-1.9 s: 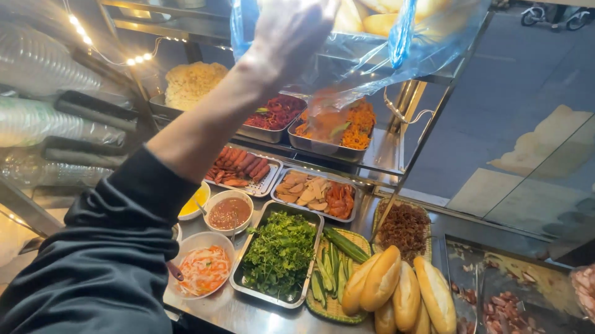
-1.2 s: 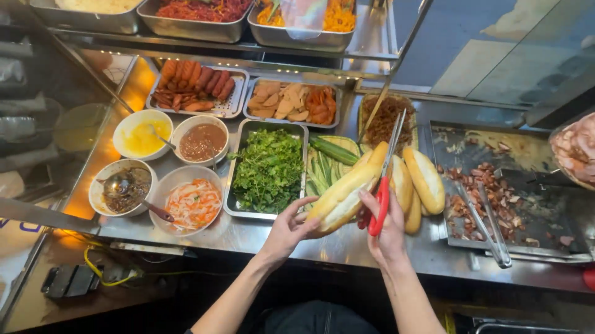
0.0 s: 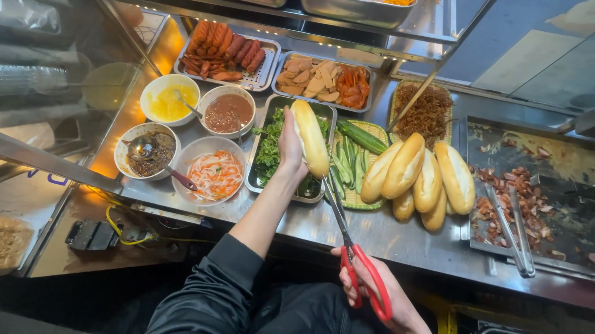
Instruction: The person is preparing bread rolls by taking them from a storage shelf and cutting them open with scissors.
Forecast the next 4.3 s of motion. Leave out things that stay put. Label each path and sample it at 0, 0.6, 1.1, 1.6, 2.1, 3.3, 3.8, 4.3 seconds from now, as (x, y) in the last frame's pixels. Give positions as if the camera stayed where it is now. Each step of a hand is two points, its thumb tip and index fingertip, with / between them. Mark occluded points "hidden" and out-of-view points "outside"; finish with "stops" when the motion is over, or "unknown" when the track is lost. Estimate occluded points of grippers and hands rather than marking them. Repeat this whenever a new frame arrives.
red-handled scissors: (348, 241) (342, 224) (345, 214) (343, 215) (355, 207) (456, 160) (445, 174) (433, 190)
golden bread roll: (311, 138) (322, 157) (326, 166) (326, 169) (329, 180) (440, 153) stops
left hand: (285, 109)/(303, 112) (300, 133)/(307, 131) (309, 138)/(308, 132) (312, 141)/(316, 138) (327, 163)/(323, 147) outside outside outside
right hand: (351, 255)/(329, 254) (335, 235)/(325, 231) (347, 221)/(324, 221) (344, 219)/(324, 220) (355, 210)/(336, 217) (444, 155)/(445, 163) unknown

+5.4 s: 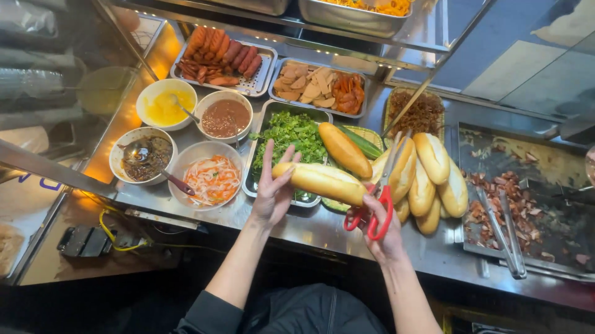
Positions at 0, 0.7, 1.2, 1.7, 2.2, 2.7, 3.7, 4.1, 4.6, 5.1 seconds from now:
red-handled scissors: (380, 190) (342, 245) (343, 247) (339, 247) (339, 247) (339, 236) (342, 214) (339, 221) (352, 208) (377, 216)
golden bread roll: (321, 182) (299, 152) (300, 147) (296, 146) (294, 149) (310, 163) (327, 175) (328, 179) (347, 187) (375, 184)
left hand: (294, 175)/(275, 144) (276, 130)/(293, 130) (275, 125)/(290, 127) (271, 126)/(287, 129) (269, 127)/(286, 133) (287, 141)/(298, 143) (311, 150)/(310, 147) (311, 151)/(311, 148) (331, 163)/(329, 152) (344, 166)/(345, 162)
right hand: (365, 195)/(363, 188) (347, 258)/(324, 254) (347, 257)/(323, 261) (343, 256)/(320, 263) (343, 255)/(320, 262) (343, 242)/(321, 246) (343, 214)/(323, 221) (334, 224)/(322, 227) (353, 212)/(333, 217) (357, 228)/(364, 213)

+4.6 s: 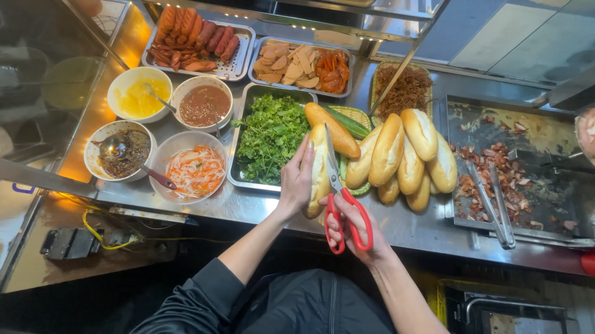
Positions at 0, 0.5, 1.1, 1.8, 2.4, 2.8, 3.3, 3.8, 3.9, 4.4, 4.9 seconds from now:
red-handled scissors: (337, 189) (363, 196) (395, 199) (344, 174) (329, 232) (320, 203) (310, 206) (318, 191) (318, 194) (325, 193) (337, 203)
golden bread roll: (318, 171) (345, 170) (377, 180) (331, 153) stops
golden bread roll: (334, 129) (334, 129) (340, 115) (310, 155) (281, 128) (296, 149) (286, 144) (297, 153) (297, 156) (301, 163) (309, 161)
left hand: (312, 145)/(310, 133) (328, 147)/(330, 142) (330, 125)/(342, 105) (287, 141)/(297, 133) (257, 107)/(262, 103) (277, 130)/(275, 127) (260, 125)/(269, 122) (283, 135)/(288, 130) (283, 138)/(287, 135) (290, 143)/(287, 134) (306, 141)/(301, 137)
right hand: (339, 194)/(320, 200) (344, 209)/(351, 193) (371, 209)/(380, 194) (328, 181)/(342, 164) (334, 242)/(310, 246) (321, 214)/(303, 211) (300, 218)/(295, 217) (322, 196)/(301, 203) (318, 199)/(304, 204) (332, 192)/(309, 205) (337, 209)/(322, 217)

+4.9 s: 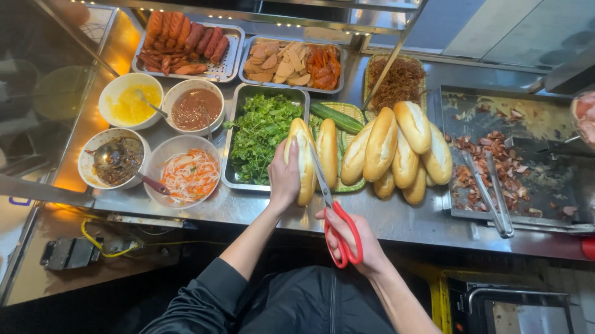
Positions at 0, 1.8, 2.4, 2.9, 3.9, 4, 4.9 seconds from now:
red-handled scissors: (330, 203) (374, 188) (364, 181) (351, 188) (309, 220) (306, 223) (307, 217)
golden bread roll: (301, 161) (347, 148) stops
golden bread roll: hidden hidden (310, 176) (301, 208) (285, 161) (283, 165) (289, 171)
left hand: (296, 142)/(292, 138) outside (275, 156)/(289, 178) (301, 196)/(310, 186) (259, 141)/(263, 136) (256, 145)/(262, 141) (268, 150)/(269, 141)
right hand: (329, 209)/(315, 218) (369, 197)/(357, 196) (340, 192)/(347, 180) (331, 203)/(336, 190) (300, 231)/(292, 229) (296, 236)/(293, 237) (305, 225)/(292, 231)

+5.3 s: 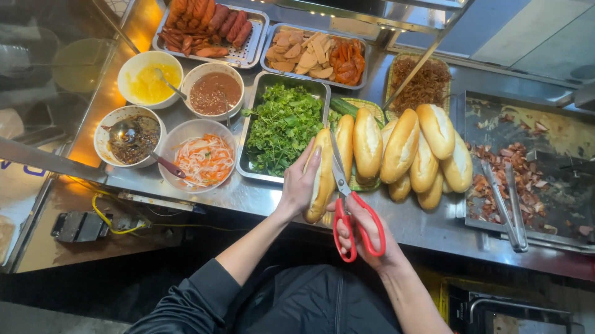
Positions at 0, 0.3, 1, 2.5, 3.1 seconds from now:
red-handled scissors: (345, 192) (375, 210) (410, 227) (380, 242) (366, 266)
golden bread roll: (321, 176) (351, 147) (378, 128) stops
left hand: (319, 152)/(315, 137) (354, 119)/(345, 118) (300, 89)/(302, 83) (285, 77)/(287, 80) (276, 93)/(279, 80)
right hand: (351, 198)/(328, 208) (372, 214)/(355, 220) (409, 230)/(389, 231) (375, 244)/(360, 243) (359, 268)/(347, 265)

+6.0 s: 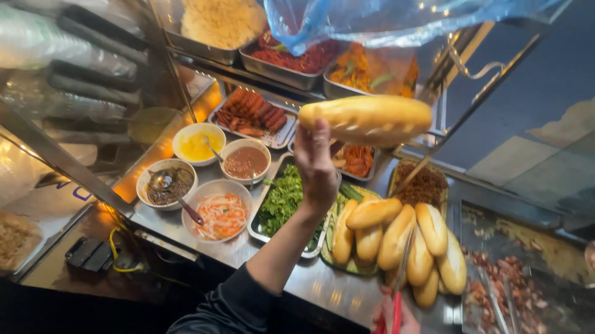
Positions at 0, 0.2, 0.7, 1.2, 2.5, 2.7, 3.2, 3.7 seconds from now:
red-handled scissors: (397, 295) (390, 273) (353, 301) (339, 319) (340, 289) (337, 291) (355, 284) outside
golden bread roll: (365, 120) (343, 217) (317, 210) (315, 206) (329, 253) (329, 251) (336, 261) (309, 237)
left hand: (320, 124)/(329, 119) (318, 175)/(329, 182) (298, 184)/(323, 198) (300, 182)/(302, 180) (321, 229)/(321, 221) (322, 227)/(321, 219) (337, 242)/(344, 239) (300, 214)/(300, 219)
right hand: (388, 298)/(382, 292) (374, 279)/(378, 263) (345, 314)/(336, 293) (338, 329)/(318, 325) (329, 292)/(320, 303) (327, 294)/(318, 299) (367, 279)/(335, 290) outside

